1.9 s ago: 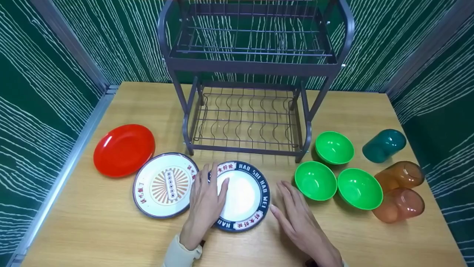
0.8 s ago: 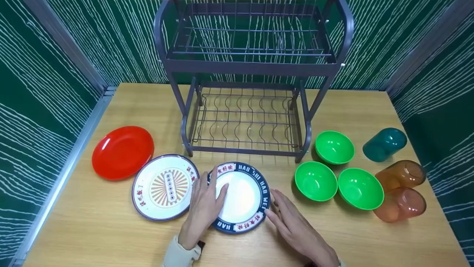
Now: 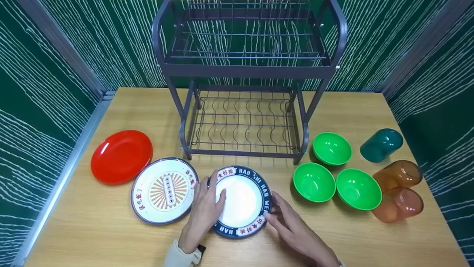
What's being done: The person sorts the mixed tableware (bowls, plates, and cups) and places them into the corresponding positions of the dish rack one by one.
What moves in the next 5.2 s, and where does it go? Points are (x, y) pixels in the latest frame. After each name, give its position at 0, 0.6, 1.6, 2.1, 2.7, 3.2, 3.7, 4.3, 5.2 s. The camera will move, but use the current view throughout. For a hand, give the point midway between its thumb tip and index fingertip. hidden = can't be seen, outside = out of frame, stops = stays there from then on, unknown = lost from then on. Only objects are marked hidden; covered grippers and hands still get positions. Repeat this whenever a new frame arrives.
white plate with dark blue lettered rim: (238, 202) (241, 203) (249, 209) (249, 215) (254, 214) (270, 202) (294, 175) (331, 139) (367, 90)
left hand: (231, 179) (230, 179) (232, 181) (234, 181) (239, 180) (239, 182) (244, 189) (244, 191) (247, 192)
right hand: (277, 199) (281, 198) (288, 195) (284, 196) (288, 193) (307, 181) (339, 157) (384, 127) (432, 79)

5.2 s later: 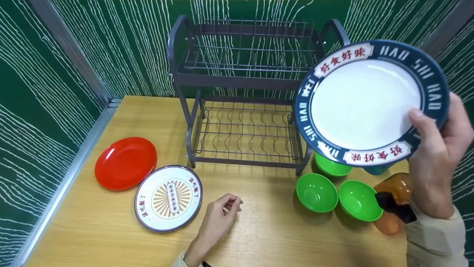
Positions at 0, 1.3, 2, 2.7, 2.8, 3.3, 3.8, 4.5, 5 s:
white plate with dark blue lettered rim: (370, 104) (386, 21) outside outside (347, 1) (332, 9) (326, 14) (321, 18) (321, 19)
right hand: (429, 96) outside outside outside outside outside outside outside outside

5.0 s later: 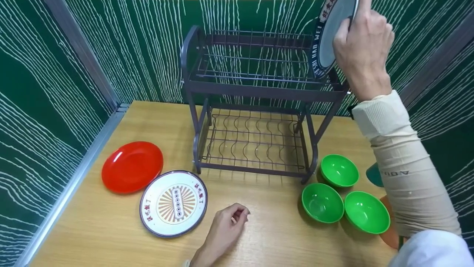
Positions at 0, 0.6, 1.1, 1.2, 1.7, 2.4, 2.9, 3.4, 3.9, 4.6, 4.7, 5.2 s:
left hand: (258, 211) (257, 212) (254, 210) (253, 209) (253, 208) (246, 205) (224, 196) (199, 193) (186, 193) (158, 190) (154, 190) (150, 197)
right hand: outside (367, 7) (384, 28) (385, 34) (375, 62) (354, 98) (336, 128) (323, 149) (311, 172) (300, 189) (299, 190) (292, 196)

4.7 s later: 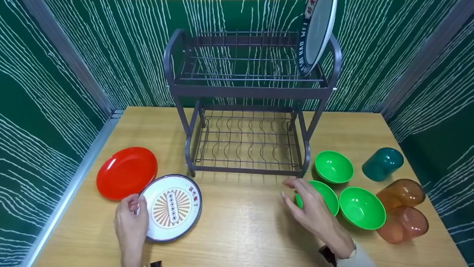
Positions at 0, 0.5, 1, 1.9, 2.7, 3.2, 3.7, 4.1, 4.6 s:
white plate with orange sunburst pattern: (170, 208) (170, 208) (170, 208) (171, 208) (175, 210) (196, 210) (212, 209) (226, 212) (237, 214)
left hand: (148, 195) (146, 202) (147, 204) (147, 207) (147, 204) (169, 197) (189, 193) (203, 193) (214, 194)
right hand: (292, 188) (286, 193) (284, 195) (283, 197) (282, 199) (280, 199) (277, 196) stops

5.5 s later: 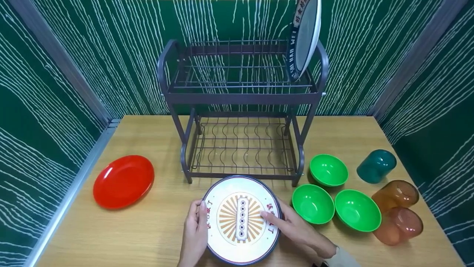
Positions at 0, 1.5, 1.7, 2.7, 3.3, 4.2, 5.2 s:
white plate with orange sunburst pattern: (241, 219) (258, 203) (260, 201) (289, 165) (310, 143) (345, 93) (346, 32)
left hand: (217, 201) (226, 209) (227, 209) (230, 210) stops
right hand: (271, 197) (292, 183) (294, 181) (329, 154) (353, 137) (399, 88) (405, 25)

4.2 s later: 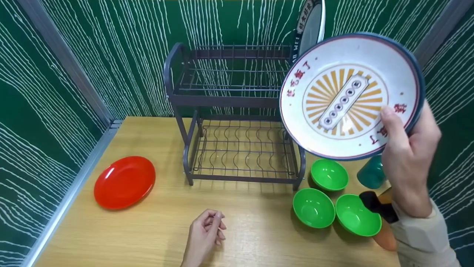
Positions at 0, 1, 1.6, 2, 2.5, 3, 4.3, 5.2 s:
white plate with orange sunburst pattern: (348, 99) (351, 40) (343, 20) (331, 9) (325, 5) (317, 7) (297, 16) (289, 25)
right hand: (401, 95) (407, 34) (393, 7) outside outside outside outside (309, 4)

